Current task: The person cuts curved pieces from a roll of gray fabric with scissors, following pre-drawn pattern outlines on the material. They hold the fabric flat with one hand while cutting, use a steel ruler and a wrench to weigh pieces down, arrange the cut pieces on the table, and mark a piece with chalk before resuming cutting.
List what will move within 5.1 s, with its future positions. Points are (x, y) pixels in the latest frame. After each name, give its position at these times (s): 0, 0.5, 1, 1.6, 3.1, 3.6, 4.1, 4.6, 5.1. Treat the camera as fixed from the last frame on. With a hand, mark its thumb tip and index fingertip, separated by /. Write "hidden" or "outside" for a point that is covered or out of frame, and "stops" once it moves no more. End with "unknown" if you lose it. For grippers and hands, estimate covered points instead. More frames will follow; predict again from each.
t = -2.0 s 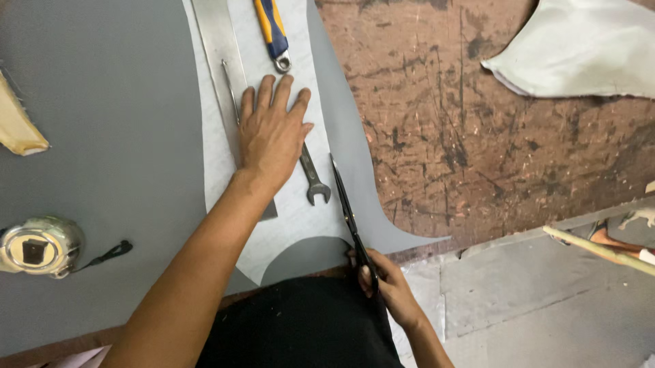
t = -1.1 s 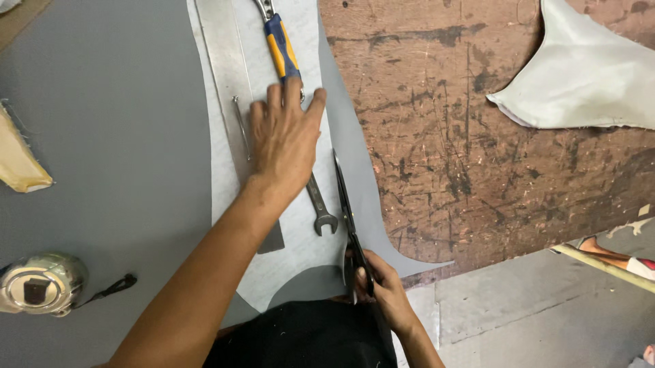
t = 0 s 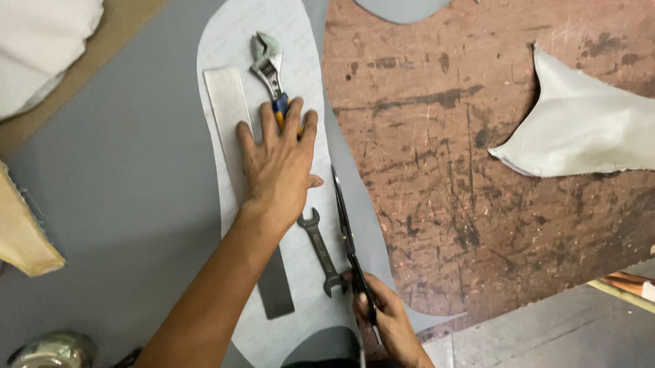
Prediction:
black scissors: (350, 247) (347, 232) (343, 220) (339, 205) (341, 169) (339, 158) (342, 157) (343, 162) (346, 162)
left hand: (320, 185)/(311, 112) (316, 105)/(309, 59) (318, 91)/(315, 50) (317, 91)/(310, 52) (309, 74)/(307, 45) stops
right hand: (357, 293)/(346, 280) (353, 280)/(343, 265) (347, 263)/(338, 254) (339, 254)/(332, 243) (343, 214)/(336, 210) (343, 208)/(334, 202) (345, 204)/(337, 199) (344, 212)/(340, 205) (346, 210)/(341, 203)

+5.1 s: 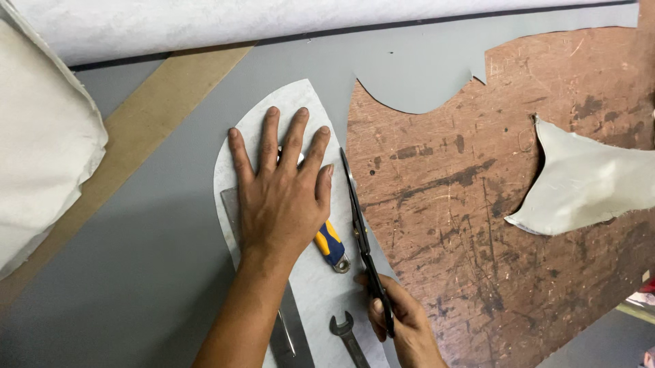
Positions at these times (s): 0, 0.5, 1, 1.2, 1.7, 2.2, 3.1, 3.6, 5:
black scissors: (362, 238) (361, 226) (361, 215) (362, 212) (360, 191) (358, 174) (365, 216) (414, 234) (379, 67)
left hand: (333, 171)/(325, 136) (330, 170)/(323, 134) (332, 169)/(321, 130) (331, 170)/(320, 131) (330, 168)/(319, 128) (329, 170)/(317, 127) (326, 168)/(311, 126) (342, 167)/(313, 121) (380, 159)/(344, 125)
right hand: (372, 297)/(361, 282) (372, 285)/(361, 269) (376, 273)/(360, 261) (378, 268)/(363, 253) (378, 250)/(365, 238) (380, 229)/(367, 217) (385, 260)/(373, 252) (447, 273)/(431, 259) (439, 71)/(411, 73)

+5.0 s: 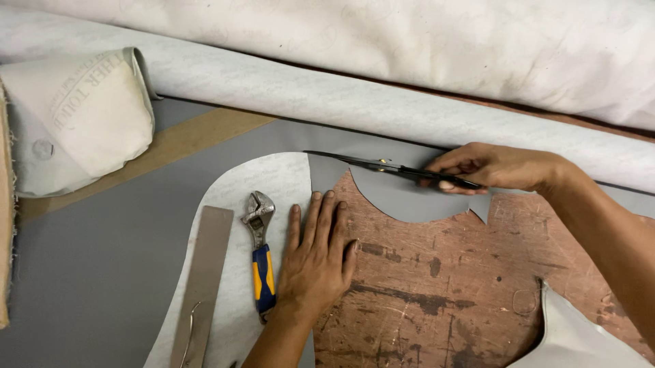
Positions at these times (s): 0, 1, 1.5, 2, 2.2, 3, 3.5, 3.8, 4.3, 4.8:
black scissors: (389, 169) (380, 158) (387, 150) (381, 142) (371, 137) (367, 115) (360, 104) (372, 103) outside outside
left hand: (356, 245)/(339, 202) (340, 243)/(342, 203) (305, 211)/(301, 169) (310, 219)/(308, 169) (309, 223)/(307, 174) (320, 210)/(312, 172) (322, 202)/(313, 171) (325, 198)/(313, 169) (279, 217)/(294, 190) outside
right hand: (439, 192)/(420, 184) (427, 176)/(419, 177) (447, 161)/(434, 157) (432, 150)/(418, 150) (427, 143)/(413, 142) (430, 112)/(418, 110) (420, 95)/(410, 94) (421, 109)/(409, 102) outside outside

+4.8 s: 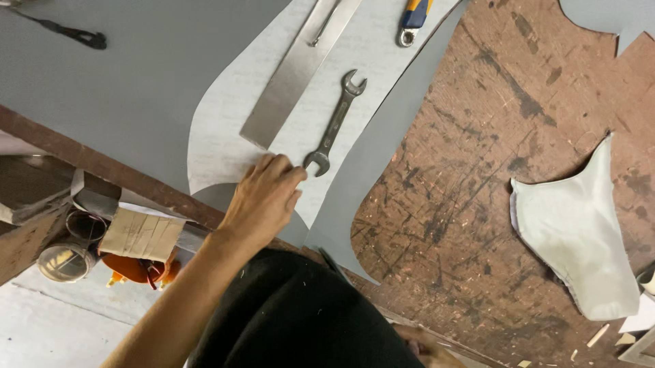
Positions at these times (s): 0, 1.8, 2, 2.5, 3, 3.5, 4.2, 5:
black scissors: (336, 268) hidden (467, 275) (365, 265) (355, 254) (347, 257) (340, 255) (339, 240)
long gray fabric offcut: (374, 153) (416, 148) (359, 211) (159, 251) (163, 211) stops
left hand: (299, 187)/(301, 178) (406, 203)/(436, 189) (312, 243)/(339, 231) (176, 299)/(172, 268) (306, 195)/(295, 170) (305, 199)/(293, 174) (288, 181)/(280, 160) (272, 170)/(273, 150)

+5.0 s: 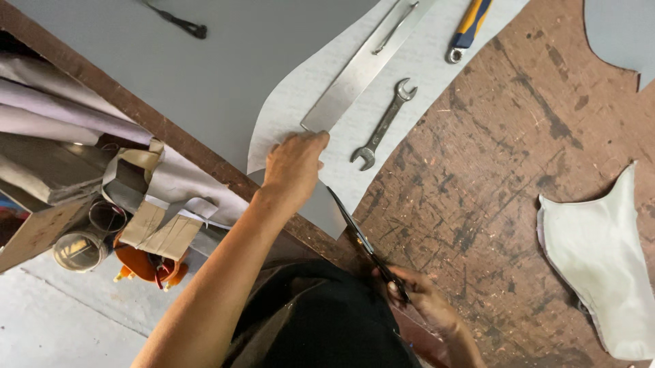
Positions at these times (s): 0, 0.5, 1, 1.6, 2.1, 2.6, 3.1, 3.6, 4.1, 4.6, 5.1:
black scissors: (366, 243) (370, 231) (372, 212) (362, 191) (356, 179) (346, 168) (336, 158) (340, 224) (448, 257) (338, 248) (265, 255)
small rounded gray fabric offcut: (321, 210) (321, 210) (321, 210) (321, 210) (321, 210) (321, 210) (321, 210) (321, 210) (340, 260) hidden hidden
left hand: (317, 164)/(321, 146) (310, 160)/(314, 140) (288, 148)/(299, 134) (259, 140)/(298, 130) (263, 141)/(299, 134) (263, 147)/(303, 134) (267, 153)/(305, 136) (272, 159)/(304, 141) (306, 258)/(314, 252) (157, 169)/(179, 148) (263, 146)/(298, 132)
right hand: (390, 289)/(375, 276) (402, 265)/(383, 259) (414, 244)/(395, 239) (410, 216)/(395, 208) (398, 195)/(391, 191) (388, 175)/(381, 174) (373, 163)/(369, 157) (380, 225)/(385, 230) (488, 283)/(477, 271) (364, 295)/(352, 280) (260, 307)/(254, 289)

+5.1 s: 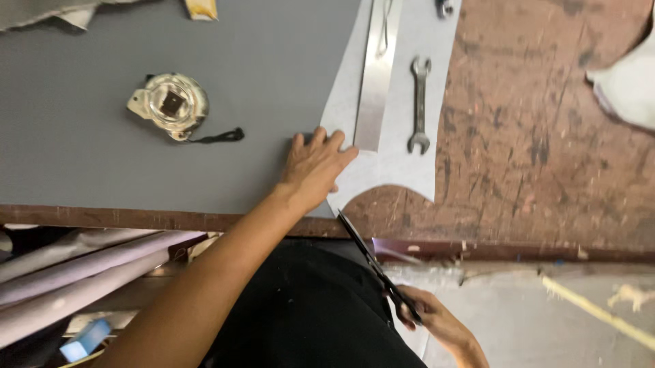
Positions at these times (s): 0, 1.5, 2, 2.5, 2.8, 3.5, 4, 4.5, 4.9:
black scissors: (376, 267) (344, 259) (331, 245) (321, 246) (313, 239) (308, 236) (289, 240) (299, 241) (308, 232)
left hand: (329, 186)/(349, 157) (326, 164)/(346, 140) (324, 165)/(346, 143) (321, 144)/(342, 132) (325, 123)/(349, 113) (326, 114)/(347, 106) (327, 113)/(346, 98) (324, 124)/(352, 96) (327, 132)/(356, 96)
right hand: (402, 309)/(386, 297) (353, 297)/(345, 281) (338, 288)/(330, 277) (323, 284)/(320, 269) (315, 283)/(313, 268) (306, 270)/(304, 259) (285, 275)/(287, 258) (291, 277)/(283, 266) (305, 269)/(290, 260)

